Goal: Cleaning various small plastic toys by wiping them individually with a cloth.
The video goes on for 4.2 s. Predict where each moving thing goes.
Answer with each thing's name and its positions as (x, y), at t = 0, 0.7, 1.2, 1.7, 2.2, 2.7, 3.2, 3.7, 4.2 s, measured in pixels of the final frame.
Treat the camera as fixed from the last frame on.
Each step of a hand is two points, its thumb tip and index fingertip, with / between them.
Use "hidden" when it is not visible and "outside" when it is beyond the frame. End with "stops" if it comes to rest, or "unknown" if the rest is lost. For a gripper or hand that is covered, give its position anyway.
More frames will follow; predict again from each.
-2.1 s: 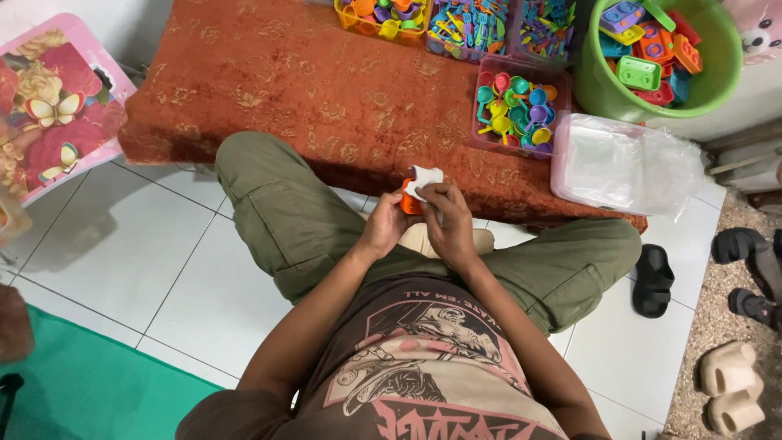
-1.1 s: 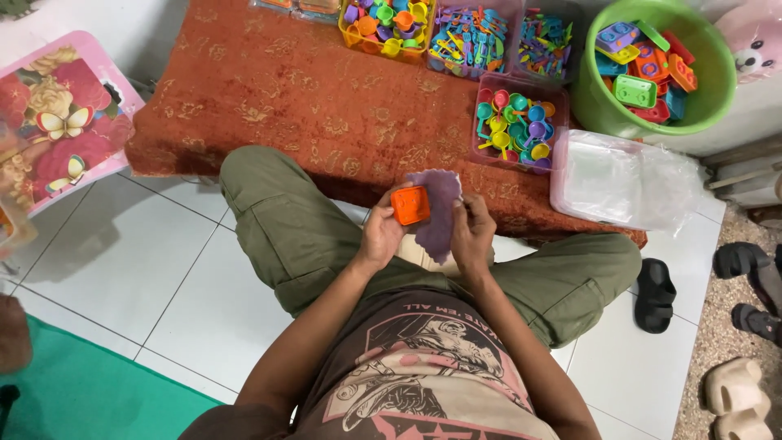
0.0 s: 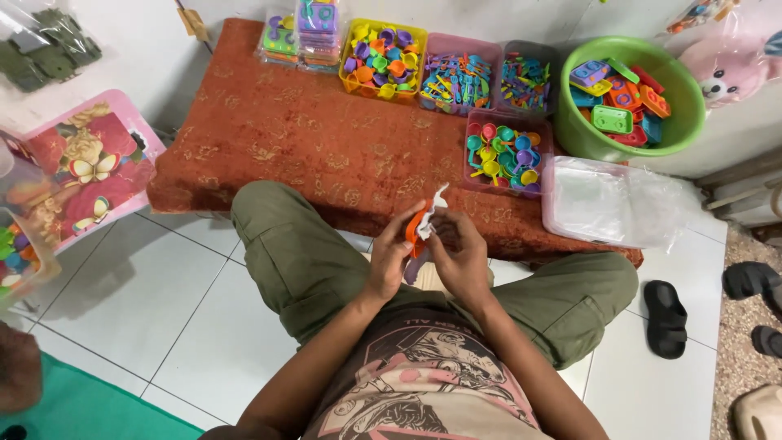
orange plastic toy stove: (415, 231) (413, 232) (422, 232) (419, 218) (419, 218) (418, 219) (417, 213) (413, 217) (410, 217)
purple and white cloth: (428, 224) (432, 227) (439, 228) (426, 234) (428, 231) (429, 226) (421, 236) (424, 226) (412, 243)
left hand: (409, 250)/(423, 207) (408, 248)/(420, 209) (415, 246)/(427, 200) (408, 234)/(421, 195) (407, 228)/(421, 191) (406, 230)/(422, 190) (398, 225)/(418, 190) (395, 227)/(412, 192) (392, 224)/(408, 189)
right hand: (429, 236)/(436, 211) (429, 246)/(431, 236) (440, 228)/(461, 190) (442, 228)/(424, 221) (434, 232)/(422, 222) (435, 227)/(424, 217) (420, 237)/(412, 231) (431, 227)/(417, 220) (419, 246)/(402, 239)

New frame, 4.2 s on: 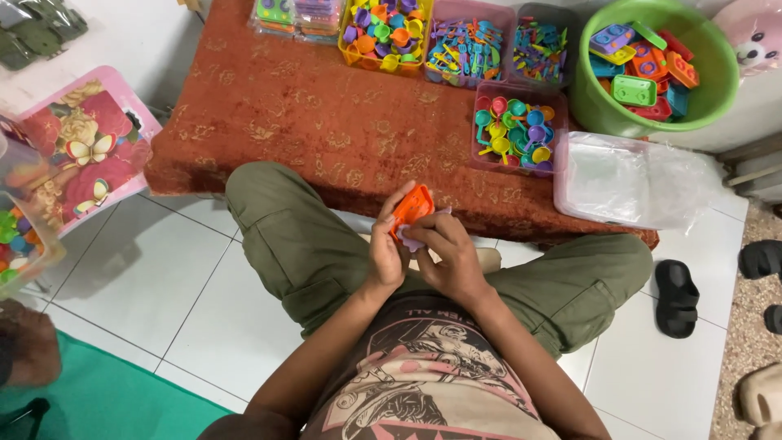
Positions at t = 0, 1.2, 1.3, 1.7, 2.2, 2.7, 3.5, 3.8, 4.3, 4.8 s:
orange plastic toy stove: (412, 210) (421, 213) (417, 216) (418, 229) (419, 227) stops
purple and white cloth: (413, 238) (413, 242) (418, 238) (427, 229) (445, 221) (443, 220) (438, 225) (439, 225) (451, 227) (448, 222)
left hand: (392, 218)/(410, 180) (401, 222)/(416, 188) (398, 221)/(414, 188) (402, 224)/(419, 194) (402, 223)/(419, 193) (415, 226)/(429, 199) (413, 224)/(422, 198) (412, 221)/(422, 194) (425, 229)/(431, 196) (414, 224)/(427, 194)
right hand: (421, 241)/(403, 235) (418, 242)/(404, 233) (422, 241)/(409, 233) (431, 224)/(419, 216) (448, 216)/(439, 208) (441, 213)/(432, 208) (434, 226)/(433, 217) (435, 223)/(442, 213) (439, 217)/(444, 212) (446, 218)/(453, 213)

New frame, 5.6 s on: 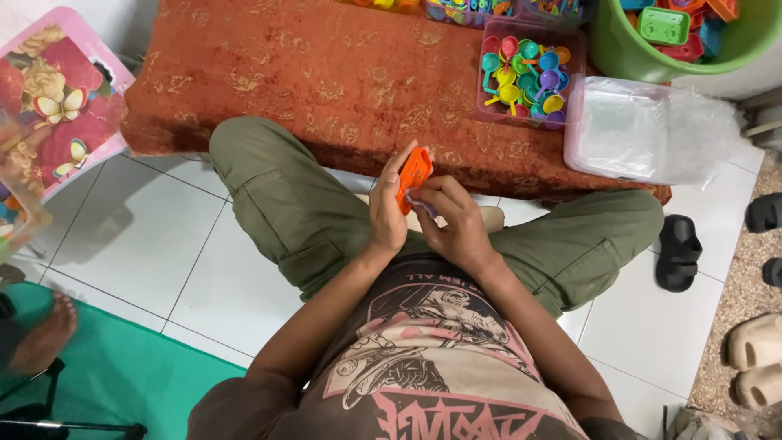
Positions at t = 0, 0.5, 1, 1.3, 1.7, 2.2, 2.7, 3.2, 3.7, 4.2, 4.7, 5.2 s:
purple and white cloth: (420, 204) (427, 190) (407, 203) (405, 200) (439, 195) (410, 203) (422, 188) (434, 190) (418, 195) stops
right hand: (413, 201)/(409, 194) (426, 188)/(421, 184) (411, 205)/(401, 208) (412, 209)/(402, 211) (446, 184)/(439, 176) (410, 207)/(403, 207) (427, 190)/(419, 189) (433, 189)/(424, 184) (417, 191)/(408, 190) (417, 192)/(407, 189) (420, 190)/(412, 183) (411, 199)/(405, 193)

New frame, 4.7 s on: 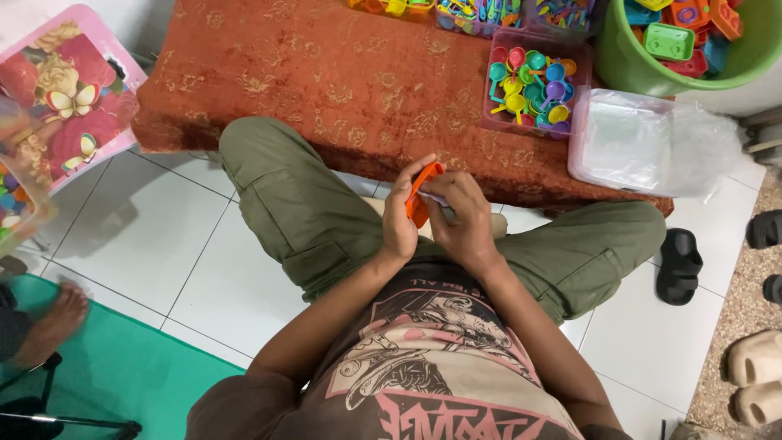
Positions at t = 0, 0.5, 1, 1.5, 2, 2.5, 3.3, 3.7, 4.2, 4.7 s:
purple and white cloth: (431, 198) (426, 201) (424, 215) (417, 213) (415, 212) (418, 218) (436, 204) (437, 191) (444, 194) (451, 191)
left hand: (405, 183)/(428, 155) (396, 183)/(417, 155) (406, 181)/(425, 149) (398, 182)/(420, 149) (393, 176)/(421, 149) (391, 172)/(419, 147) (395, 174)/(416, 151) (413, 171)/(439, 160) (422, 173)/(447, 159) (417, 180)/(440, 161)
right hand: (427, 193)/(419, 186) (417, 202)/(412, 196) (422, 205)/(410, 199) (410, 209)/(403, 205) (415, 205)/(404, 204) (413, 213)/(403, 212) (430, 198)/(428, 192) (437, 186)/(429, 181) (437, 187)/(435, 180) (443, 185)/(439, 180)

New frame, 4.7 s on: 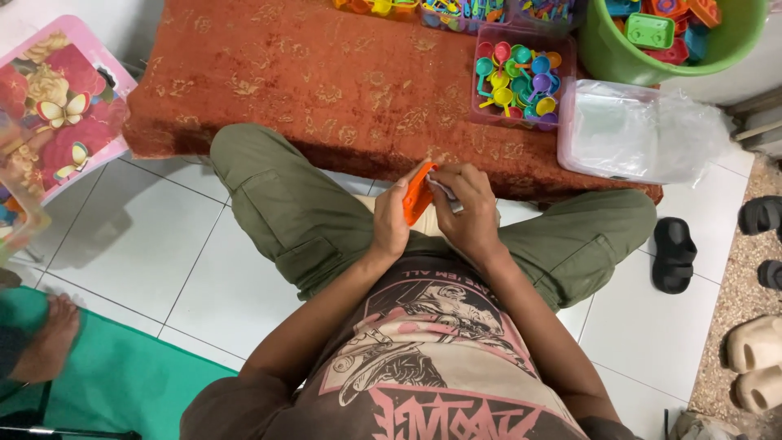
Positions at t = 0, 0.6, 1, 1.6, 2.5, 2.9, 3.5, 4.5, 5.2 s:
orange plastic toy stove: (418, 193) (416, 185) (414, 185) (414, 188) (404, 180) (403, 182) (405, 184) (407, 181) (419, 209)
purple and white cloth: (441, 187) (432, 189) (425, 187) (428, 188) (414, 202) (421, 193) (433, 186) (421, 206) (429, 196)
left hand: (407, 177)/(430, 158) (409, 165)/(432, 150) (405, 160)/(431, 152) (405, 167)/(434, 163) (387, 159)/(416, 150) (381, 169)/(408, 148) (384, 170)/(409, 145) (387, 168)/(406, 145) (417, 162)/(439, 169)
right hand: (433, 182)/(429, 177) (424, 186)/(422, 182) (422, 186)/(416, 182) (418, 183)/(416, 177) (415, 199)/(406, 198) (425, 193)/(413, 187) (445, 181)/(437, 173) (420, 206)/(418, 204) (428, 190)/(420, 181)

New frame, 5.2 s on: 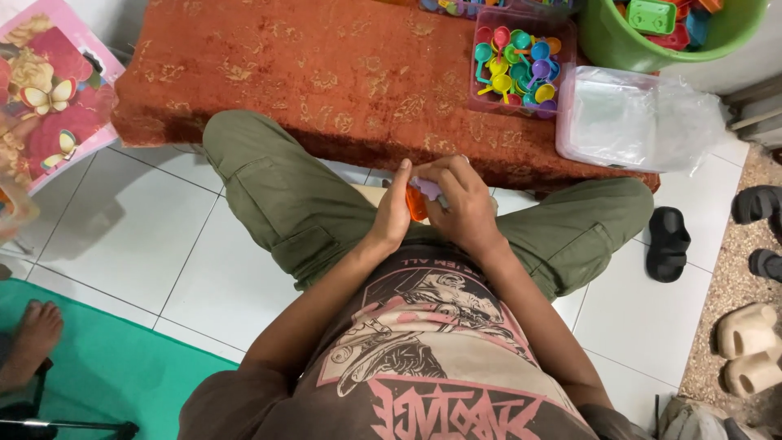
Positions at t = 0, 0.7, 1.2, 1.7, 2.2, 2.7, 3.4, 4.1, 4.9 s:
orange plastic toy stove: (415, 200) (415, 182) (421, 191) (408, 179) (411, 168) (415, 173) (412, 164) (408, 155) (412, 164)
purple and white cloth: (426, 187) (453, 173) (443, 178) (437, 183) (442, 156) (446, 151) (401, 172) (429, 170) (419, 166)
left hand: (414, 153)/(436, 160) (400, 160)/(420, 144) (412, 169)/(426, 150) (387, 161)/(409, 139) (392, 154)/(417, 160) (399, 161)/(424, 146) (401, 172)/(413, 173) (411, 190)/(403, 133) (406, 160)/(412, 138)
right hand: (425, 181)/(417, 172) (467, 165)/(470, 155) (434, 178)/(438, 170) (432, 176)/(437, 166) (419, 170)/(424, 150) (431, 162)/(477, 128) (383, 210)/(406, 145) (425, 171)/(420, 145) (402, 173)/(399, 146)

